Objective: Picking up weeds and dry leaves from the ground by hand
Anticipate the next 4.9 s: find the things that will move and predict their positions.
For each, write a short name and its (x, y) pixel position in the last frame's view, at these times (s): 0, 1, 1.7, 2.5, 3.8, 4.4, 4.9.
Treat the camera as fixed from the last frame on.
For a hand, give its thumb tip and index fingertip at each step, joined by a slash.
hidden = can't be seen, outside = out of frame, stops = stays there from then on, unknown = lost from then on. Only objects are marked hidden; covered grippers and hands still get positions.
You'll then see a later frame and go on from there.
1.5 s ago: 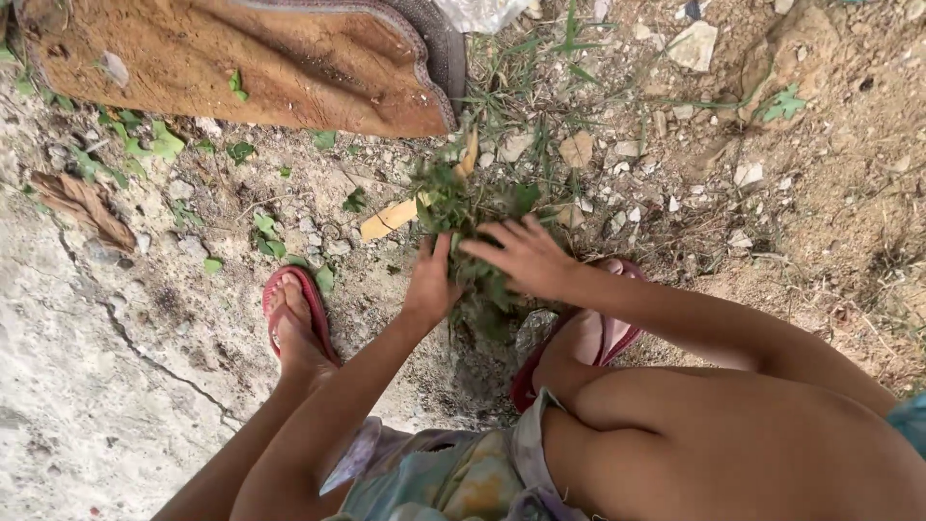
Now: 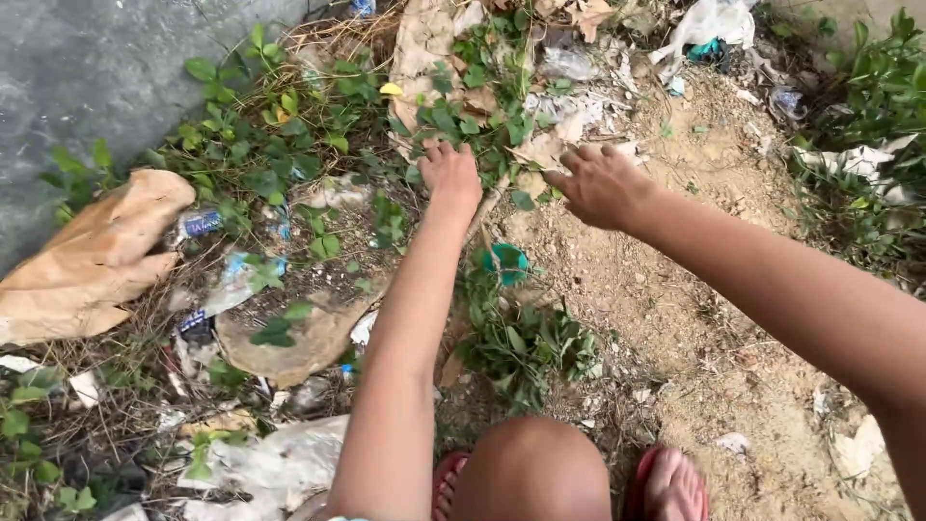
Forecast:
leafy green vine: (477, 130) (477, 130) (450, 158) (446, 176) (477, 216) (442, 238) (417, 219)
left hand: (473, 186)/(460, 154) (479, 151)/(457, 120) (467, 178)/(485, 199) (444, 178)/(462, 203) (509, 255)/(519, 267) (480, 241)/(484, 254) (380, 251)/(399, 245)
right hand: (570, 207)/(555, 183) (502, 127)/(504, 136) (473, 173)/(444, 102) (484, 211)/(491, 215) (422, 141)/(404, 138) (375, 147)/(347, 147) (396, 177)/(389, 199)

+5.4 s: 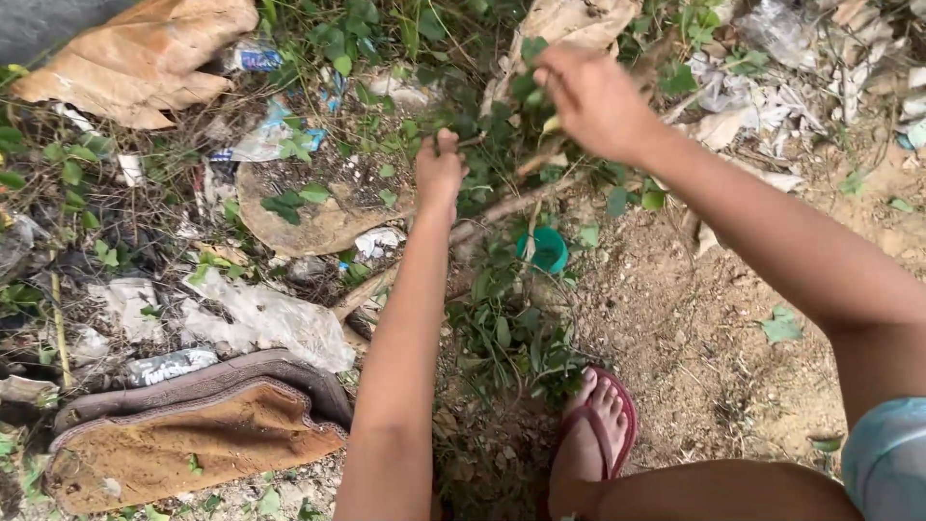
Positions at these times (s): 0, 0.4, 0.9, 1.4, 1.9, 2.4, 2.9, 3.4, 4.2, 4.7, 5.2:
bunch of green weeds: (515, 336) (515, 336) (515, 336) (515, 336) (515, 336) (515, 336) (515, 336) (515, 336) (531, 363) outside hidden
large dry brown leaf: (567, 32) (567, 32) (519, 93) (481, 150) (499, 180) (491, 211) (498, 219) (494, 233) (507, 194) outside hidden
leafy green vine: (499, 130) (546, 132) (509, 174) (493, 260) (512, 289) (510, 341) (462, 327) (472, 360) hidden hidden hidden
left hand: (445, 130)/(442, 135) (526, 163)/(475, 105) (460, 155)/(450, 169) (440, 262)/(450, 305) (475, 315)/(468, 327) (524, 387)/(528, 376) (449, 319)/(415, 311) (468, 298)/(438, 324) (522, 314)/(529, 316) (518, 408)/(542, 431) unknown
right hand: (545, 76)/(540, 90) (607, 62)/(596, 51) unknown

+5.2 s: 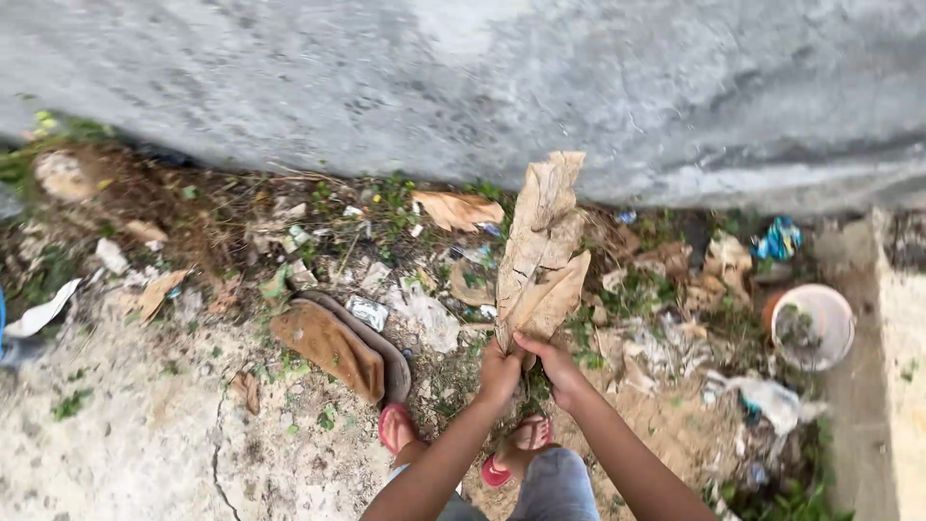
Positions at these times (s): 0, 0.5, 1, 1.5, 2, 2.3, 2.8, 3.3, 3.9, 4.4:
bunch of green weeds: (532, 379) (343, 434) outside outside outside outside outside outside outside outside
large dry brown leaf: (541, 253) (296, 294) outside outside outside outside outside outside outside outside
left hand: (516, 341)/(520, 348) (324, 390)/(332, 387) outside outside outside outside outside outside outside outside
right hand: (512, 333)/(524, 340) (305, 402)/(343, 382) outside outside outside outside outside outside outside outside

